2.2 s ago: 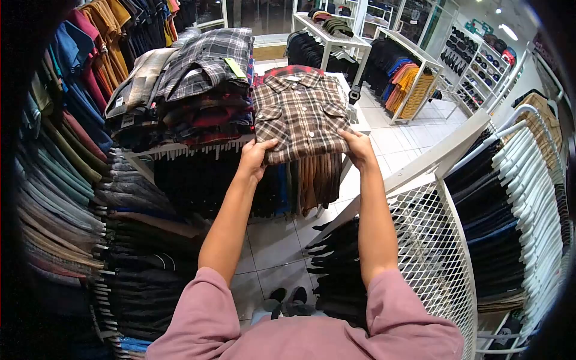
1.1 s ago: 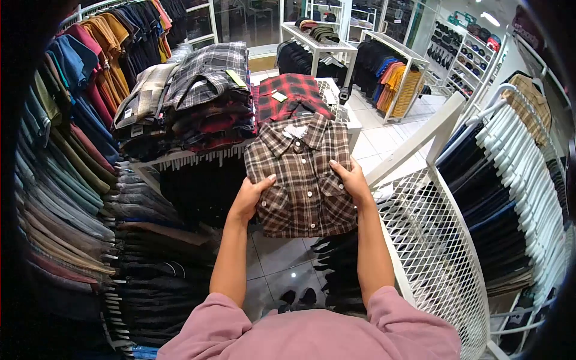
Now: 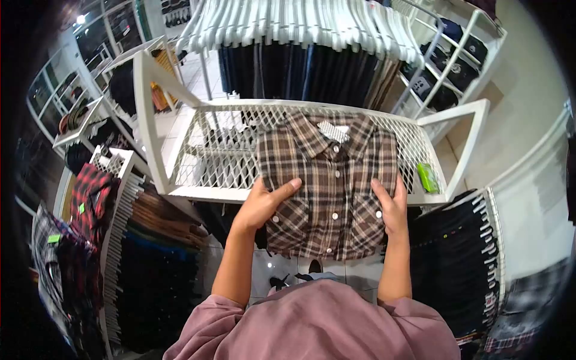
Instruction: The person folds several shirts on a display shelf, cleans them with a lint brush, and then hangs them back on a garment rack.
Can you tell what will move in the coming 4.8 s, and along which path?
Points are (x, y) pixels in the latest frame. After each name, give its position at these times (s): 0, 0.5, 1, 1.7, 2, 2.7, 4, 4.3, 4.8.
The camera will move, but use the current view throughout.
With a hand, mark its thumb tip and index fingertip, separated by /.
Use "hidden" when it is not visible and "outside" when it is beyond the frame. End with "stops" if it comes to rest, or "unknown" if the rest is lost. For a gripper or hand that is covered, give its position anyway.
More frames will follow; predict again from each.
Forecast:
brown plaid shirt: (328, 187) (328, 178) (329, 175) (336, 142) (335, 150) (337, 125) (335, 163) (329, 164) (326, 183)
left hand: (298, 181)/(295, 172) (295, 161)/(281, 158) (298, 159)/(288, 160) (307, 89)/(304, 92) (294, 152)/(273, 130) (307, 105)/(294, 89) (312, 177)/(298, 160) (297, 163)/(285, 163) (370, 150)/(358, 138)
right hand: (374, 180)/(379, 164) (366, 176)/(374, 173) (369, 167)/(373, 169) (383, 111)/(381, 112) (379, 160)/(384, 155) (376, 118)/(388, 110) (369, 182)/(373, 175) (365, 179)/(365, 184) (361, 215)/(380, 208)

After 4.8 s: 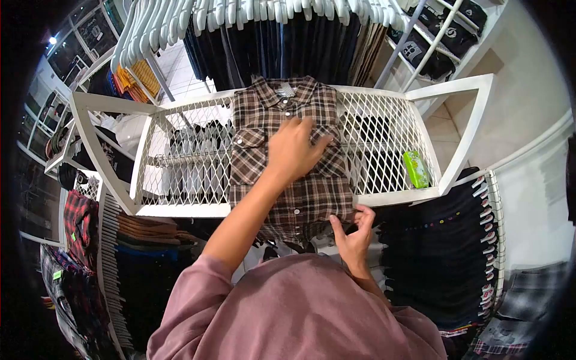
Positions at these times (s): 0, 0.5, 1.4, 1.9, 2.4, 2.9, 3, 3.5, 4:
brown plaid shirt: (290, 184) (302, 169) (285, 156) (282, 161) stops
left hand: (328, 138)/(311, 127) (326, 105)/(322, 106) (243, 112)/(235, 115) (221, 106)/(212, 105) (221, 113)/(203, 110) (217, 215)/(208, 225) (217, 214)/(211, 225) (194, 212)/(199, 224) (218, 222)/(215, 222)
right hand: (334, 216)/(357, 204) (332, 216)/(346, 212) (314, 114)/(316, 118) (337, 98)/(332, 99) (389, 83)/(399, 77) (329, 187)/(343, 193) (331, 183)/(336, 191) (370, 177)/(376, 171) (295, 146)/(306, 134)

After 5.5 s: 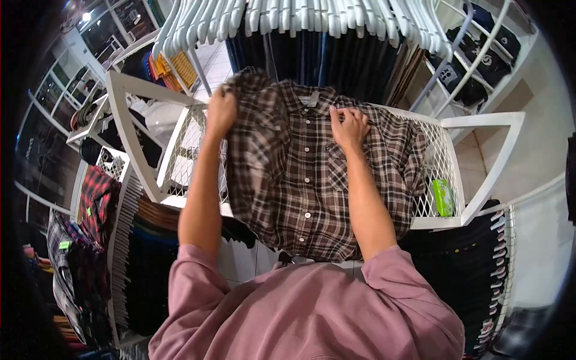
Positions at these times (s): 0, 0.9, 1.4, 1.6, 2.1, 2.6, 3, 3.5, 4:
brown plaid shirt: (311, 171) (302, 182) (303, 181) (301, 180) (309, 179) (308, 172) (315, 165) (317, 160) (314, 154)
left hand: (230, 92)/(228, 86) (231, 223)/(232, 222) (219, 236)/(224, 224) (215, 225)/(216, 219) (228, 202)/(215, 200) (214, 139)/(223, 137) (244, 112)/(230, 114) (240, 113)/(229, 113) (239, 145)/(228, 144)
right hand: (332, 107)/(340, 115) (392, 214)/(401, 212) (408, 205)/(412, 207) (413, 202)/(417, 205) (396, 181)/(407, 183) (413, 144)/(412, 149) (402, 111)/(398, 118) (395, 130)/(404, 128) (397, 158)/(407, 153)

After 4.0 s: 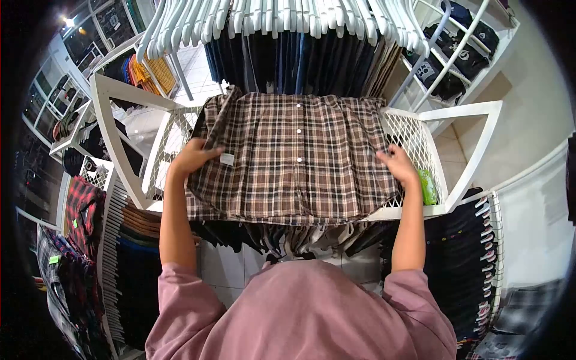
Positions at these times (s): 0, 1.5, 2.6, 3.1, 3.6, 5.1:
brown plaid shirt: (295, 153) (350, 130) stops
left hand: (222, 148)/(210, 147) (231, 210)/(223, 207) (544, 261)/(544, 251) unknown
right hand: (377, 152)/(386, 147) (387, 217)/(395, 209) unknown

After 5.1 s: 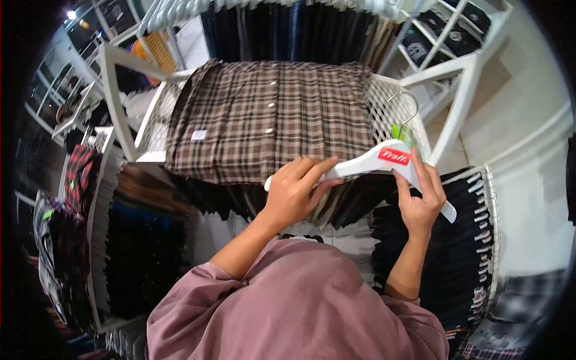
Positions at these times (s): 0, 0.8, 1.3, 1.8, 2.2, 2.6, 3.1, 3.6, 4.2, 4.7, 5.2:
brown plaid shirt: (270, 119) (254, 121) (242, 111) (249, 114) (253, 115) (257, 116) (255, 114) (259, 115) (256, 114) (266, 117) (266, 117)
white hanger with red logo: (383, 159) (303, 177) (259, 170) (325, 179) hidden hidden hidden hidden hidden hidden hidden
left hand: (333, 183)/(334, 160) (254, 178)/(272, 166) (245, 145)/(257, 127) (246, 162)/(259, 146) (248, 172)/(259, 158) (239, 132)/(239, 120) (234, 128)/(229, 119) (234, 130)/(228, 119) (238, 123)/(230, 121) (238, 124)/(231, 110) (239, 125)/(234, 112)
right hand: (398, 173)/(414, 149) (337, 194)/(338, 173) (297, 185)/(295, 172) (300, 150)/(303, 143) (315, 158)/(326, 144) (346, 161)/(351, 152) (355, 187)/(351, 175) (301, 133)/(306, 123) (325, 146)/(336, 150) (333, 131)/(342, 126) (354, 114)/(358, 121)

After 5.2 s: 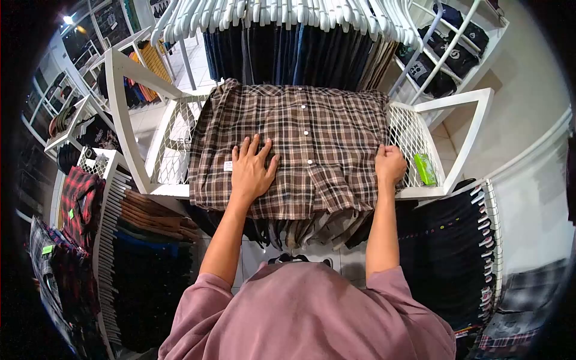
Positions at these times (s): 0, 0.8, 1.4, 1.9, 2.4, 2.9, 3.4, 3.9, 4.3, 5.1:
brown plaid shirt: (295, 146) (299, 155) (295, 149) (292, 150) (293, 150) (298, 150) (303, 163) (298, 158) (294, 157) (293, 153)
left hand: (275, 156)/(266, 141) (240, 217)/(240, 214) (271, 174)/(264, 173) (267, 163)/(257, 151) (265, 159)/(257, 144) (246, 197)/(246, 192) (265, 202)/(258, 198) (273, 180)/(266, 161) (258, 148)/(253, 140) (248, 151)/(248, 133)
right hand: (382, 144)/(385, 150) (380, 215)/(378, 211) (354, 178)/(364, 186) (349, 161)/(356, 155) (346, 159)/(353, 147) (358, 200)/(358, 191) (352, 193)/(357, 193) (338, 176)/(349, 162) (300, 95)/(309, 88) (288, 98)/(288, 94)

